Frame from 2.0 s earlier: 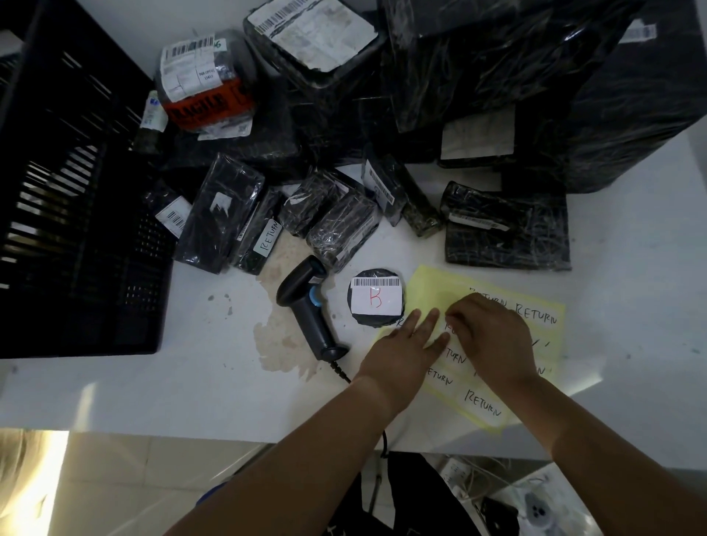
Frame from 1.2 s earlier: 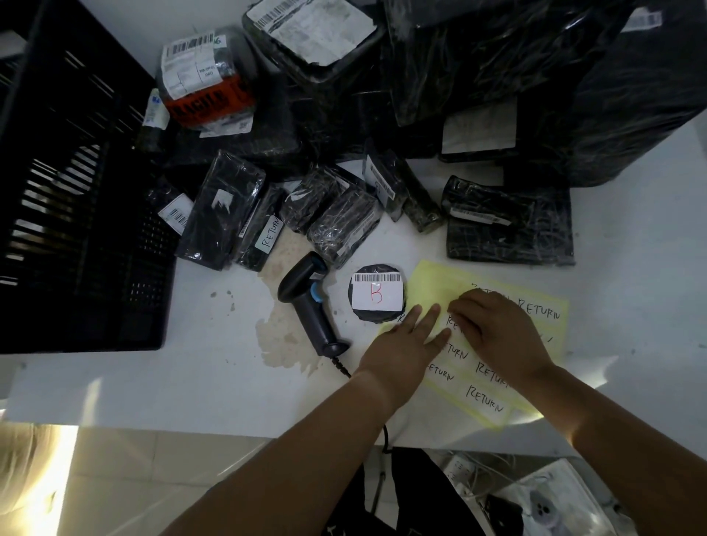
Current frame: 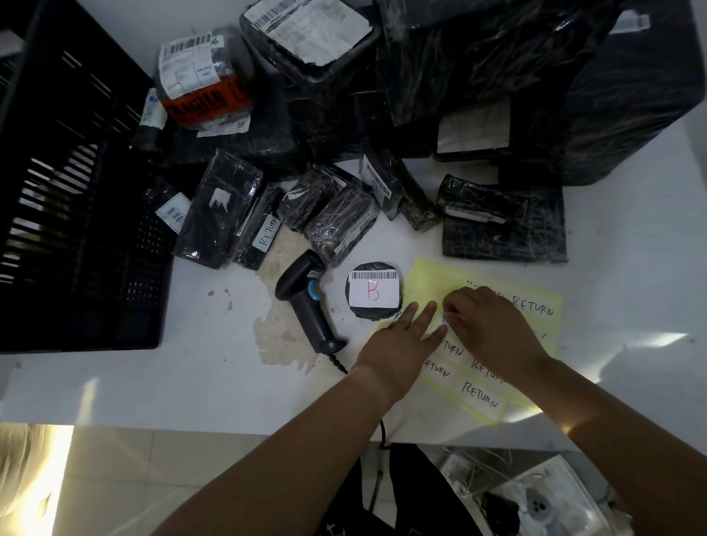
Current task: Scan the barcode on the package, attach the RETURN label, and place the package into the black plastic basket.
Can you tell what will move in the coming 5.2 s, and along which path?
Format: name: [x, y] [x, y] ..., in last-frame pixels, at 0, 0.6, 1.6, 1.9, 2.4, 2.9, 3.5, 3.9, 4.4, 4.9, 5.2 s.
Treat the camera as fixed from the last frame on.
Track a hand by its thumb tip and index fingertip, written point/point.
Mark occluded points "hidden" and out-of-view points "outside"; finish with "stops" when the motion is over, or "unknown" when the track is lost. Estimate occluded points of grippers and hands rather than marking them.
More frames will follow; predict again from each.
round black wrapped package: [373, 291] [373, 291] [373, 291] [373, 291] [373, 291] [373, 291] [372, 288] [377, 291] [378, 294] [373, 276] [292, 228]
yellow sheet of RETURN labels: [475, 340] [474, 342] [436, 329] stops
white RETURN label: [466, 317] [483, 314] [372, 305] [364, 305] [374, 297] [373, 294] [372, 295] [374, 299] [375, 299] [374, 283] [292, 236]
left hand: [412, 356]/[447, 318] [408, 368]/[424, 331] [355, 300]/[356, 307] [347, 285]/[350, 307] [355, 286]/[352, 298] [353, 283]/[351, 291] [357, 284]/[352, 288] [365, 285]/[356, 273] [354, 284]/[363, 274] [346, 269]/[358, 258] [180, 234]/[200, 219]
right hand: [454, 321]/[452, 316] [483, 296]/[489, 289] [382, 310]/[389, 299] [384, 301]/[387, 301] [395, 288]/[394, 295] [391, 286]/[389, 284] [393, 291]/[391, 285] [383, 288]/[391, 279] [394, 286]/[392, 281] [365, 310]/[383, 254] [294, 283]/[319, 191]

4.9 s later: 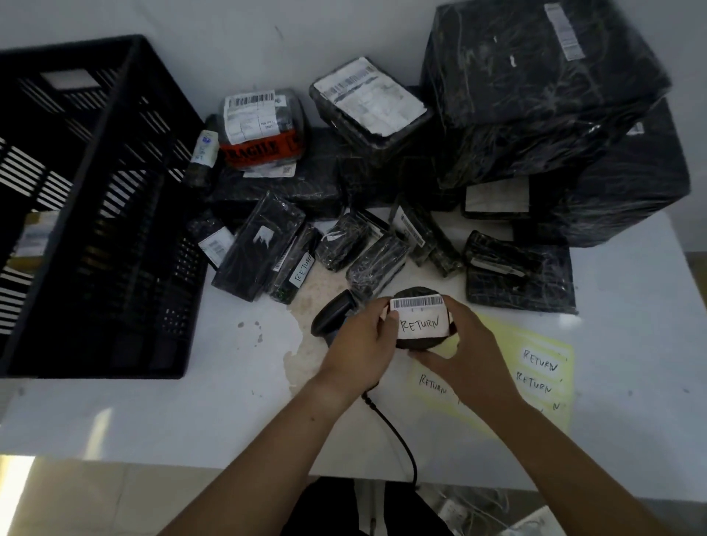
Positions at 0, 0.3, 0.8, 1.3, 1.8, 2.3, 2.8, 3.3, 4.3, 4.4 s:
round black wrapped package: [419, 318] [377, 278] outside outside [124, 204] stops
long black wrapped box: [258, 245] [258, 245] [258, 245] [258, 245] [258, 245] [258, 245] [258, 245] [258, 245] [269, 275] [259, 278]
white RETURN label: [421, 325] [382, 285] [11, 181] outside [129, 209] [123, 214] [135, 209] [135, 209] hidden hidden
left hand: [395, 311]/[402, 301] [285, 277]/[299, 264] outside outside outside outside outside [230, 272]/[236, 250] [250, 287]/[251, 275] [232, 275]/[233, 265]
right hand: [409, 349]/[427, 299] [373, 325]/[407, 248] [50, 247]/[45, 138] outside [145, 230]/[145, 184] [138, 238]/[135, 180] [14, 152]/outside [298, 290]/[310, 253] [334, 358]/[350, 321] [318, 361]/[328, 321]

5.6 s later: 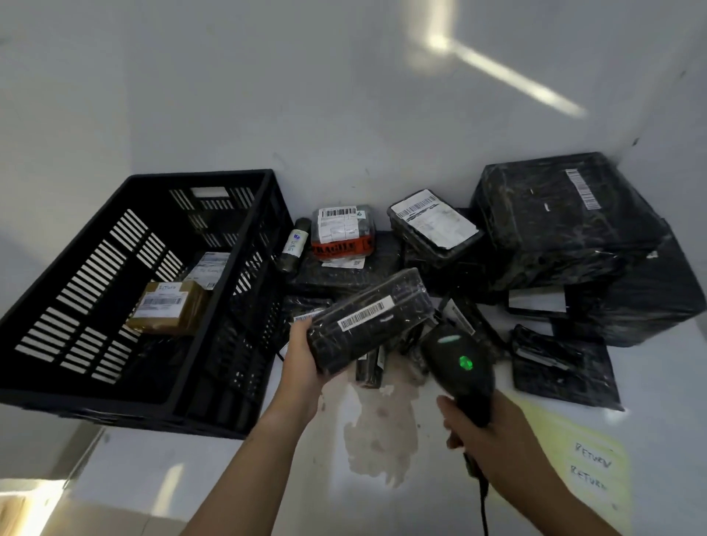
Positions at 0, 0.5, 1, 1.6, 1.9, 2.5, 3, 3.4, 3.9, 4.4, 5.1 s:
long black wrapped box: [370, 319] [371, 317] [373, 315] [384, 328] [420, 372] [464, 424] [516, 480] [505, 488] stops
black barcode scanner: [461, 374] [417, 384] [417, 384] [403, 406] [395, 423] [403, 405] stops
yellow sheet of RETURN labels: [569, 464] [569, 464] [569, 464] [569, 464] [569, 464] [544, 469] [545, 453] [548, 451] [542, 457] stops
left hand: [313, 320]/[343, 320] [317, 309]/[350, 314] [320, 308]/[353, 311] [318, 324]/[346, 323] [354, 356]/[381, 360] [403, 391]/[402, 405] [460, 432]/[450, 408] [467, 426]/[459, 410] [459, 435]/[472, 386] stops
right hand: [439, 402]/[448, 405] [397, 420]/[402, 408] [404, 426]/[398, 411] [394, 449]/[408, 416] [376, 441]/[396, 408] [527, 479]/[532, 439] [501, 438]/[489, 413] [492, 432]/[482, 411] [478, 436]/[469, 418] stops

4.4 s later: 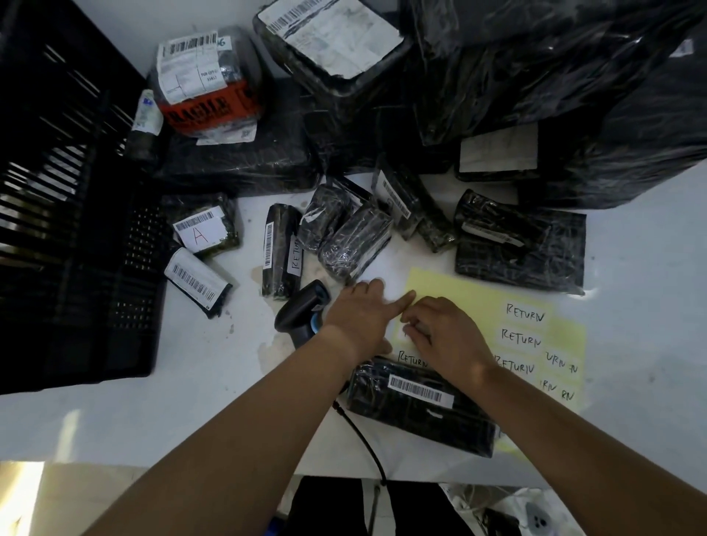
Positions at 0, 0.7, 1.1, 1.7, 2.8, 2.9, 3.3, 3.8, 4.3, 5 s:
long black wrapped box: [422, 406] [422, 406] [422, 406] [422, 406] [422, 406] [427, 416] [420, 376] stops
white RETURN label: hidden hidden [408, 335] [406, 334] [455, 359] [447, 384] [421, 409] [404, 405] [411, 400] [414, 395]
left hand: [394, 340]/[413, 283] [394, 341]/[414, 284] [393, 341]/[414, 284] [392, 341]/[412, 282] [395, 341]/[396, 300] [392, 391]/[390, 330] [386, 403]/[380, 323] [401, 390]/[399, 396] [397, 381]/[399, 378] [386, 383]/[387, 388]
right hand: [408, 329]/[405, 323] [410, 332]/[404, 323] [409, 326]/[406, 326] [410, 330]/[408, 326] [457, 332]/[454, 336] [446, 358]/[445, 355] [430, 394]/[421, 373] [401, 400]/[406, 370] [429, 390]/[430, 395] [432, 388]/[429, 379]

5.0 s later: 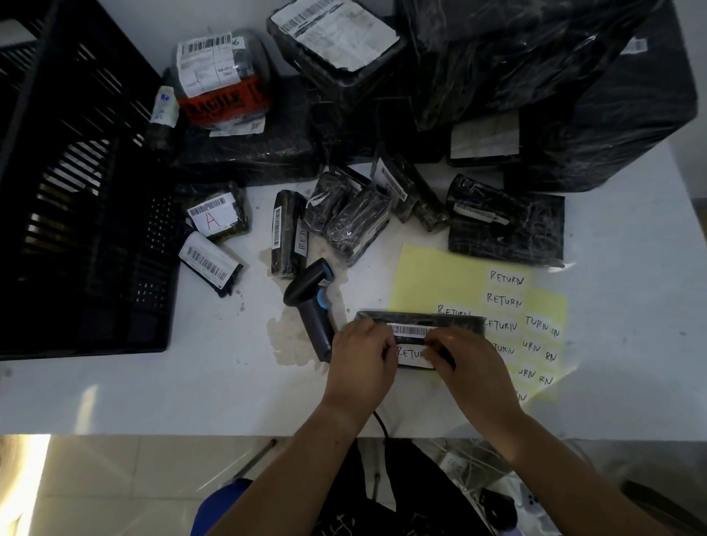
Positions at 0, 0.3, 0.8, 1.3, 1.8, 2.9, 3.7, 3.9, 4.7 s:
long black wrapped box: [421, 338] [421, 336] [425, 321] [386, 244] [204, 168] [56, 142] [53, 147] stops
white RETURN label: [413, 355] [414, 352] [413, 336] [376, 269] [209, 194] [55, 151] stops
left hand: [387, 349]/[388, 352] [402, 343]/[373, 307] [418, 333]/[375, 282] [304, 243]/[294, 195] outside outside outside outside [214, 261]/[211, 262]
right hand: [430, 352]/[427, 345] [435, 346]/[469, 313] [428, 330]/[475, 298] [436, 240]/[498, 182] [252, 155]/[284, 100] [73, 131]/[94, 130] outside outside [283, 324]/[320, 295]

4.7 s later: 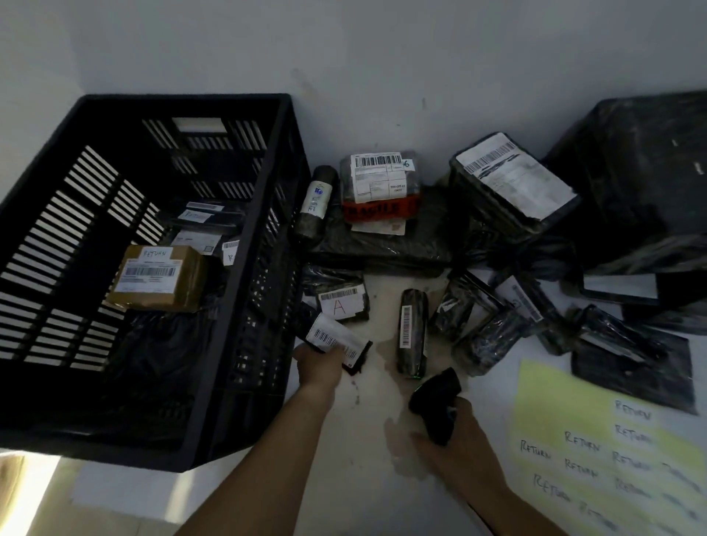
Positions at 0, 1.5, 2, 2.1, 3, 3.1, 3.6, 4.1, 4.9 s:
black barcode scanner: [437, 406] [569, 515] [583, 496] [583, 494] [475, 416] [451, 417] [449, 460] [443, 424] [443, 424]
small flat black package with barcode label: [333, 338] [388, 355] [404, 329] [403, 327] [386, 323] [403, 339] [453, 389] [495, 418] [467, 409]
yellow sheet of RETURN labels: [602, 459] [602, 459] [602, 459] [602, 459] [602, 459] [602, 459] [602, 459] [587, 461] [580, 471]
left hand: [337, 350]/[328, 347] [362, 376]/[365, 345] [357, 325]/[375, 320] [357, 321]/[375, 317] [342, 322]/[370, 312] [360, 334]/[382, 322] [444, 402]/[443, 383] [497, 426]/[493, 386] [548, 442]/[547, 386]
right hand: [411, 434]/[441, 403] outside outside outside [466, 467]/[469, 410] [450, 469]/[451, 407] [448, 458]/[446, 420] [578, 478]/[573, 430] [581, 413]/[567, 401]

